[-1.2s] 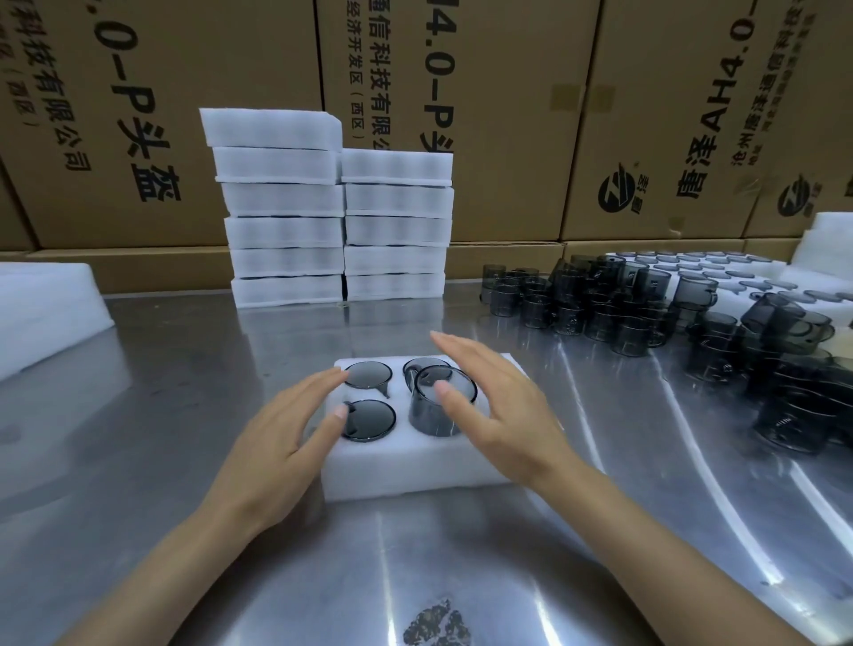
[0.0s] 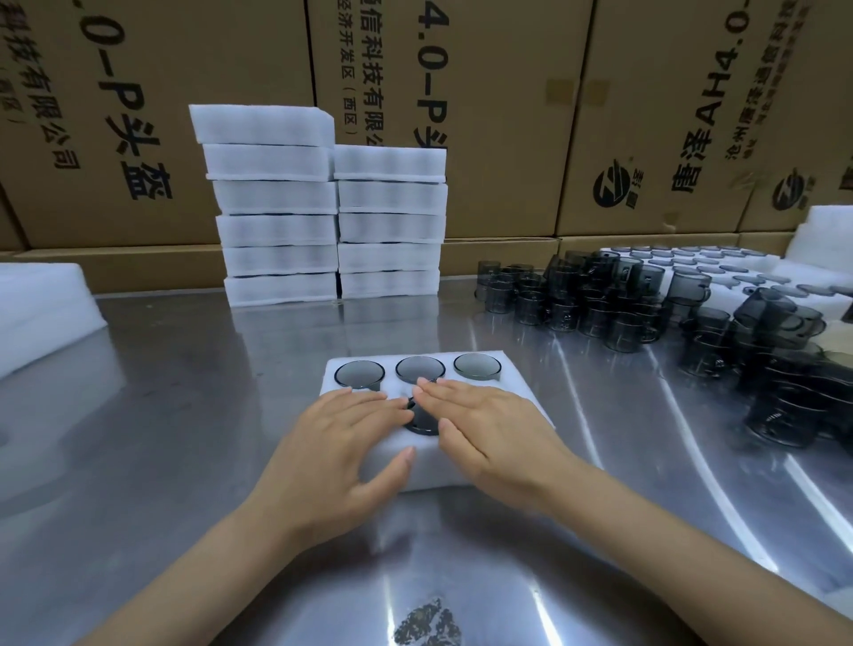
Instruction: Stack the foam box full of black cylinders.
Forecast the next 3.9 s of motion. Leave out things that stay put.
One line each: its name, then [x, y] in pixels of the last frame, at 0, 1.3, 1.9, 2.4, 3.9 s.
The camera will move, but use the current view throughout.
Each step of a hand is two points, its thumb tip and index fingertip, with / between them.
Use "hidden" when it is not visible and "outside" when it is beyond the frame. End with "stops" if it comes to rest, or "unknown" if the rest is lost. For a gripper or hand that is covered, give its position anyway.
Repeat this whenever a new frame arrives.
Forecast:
black translucent cylindrical cup: hidden [626, 319] [544, 324] [491, 392] [494, 409]
left hand: [411, 451]/[410, 423] [375, 422]/[400, 397] [373, 422]/[398, 401] [365, 417]/[389, 395] [489, 467]/[481, 428]
right hand: [438, 415]/[409, 378] [598, 340]/[616, 323] [557, 324]/[548, 333] [502, 394]/[511, 406] [510, 407]/[488, 391]

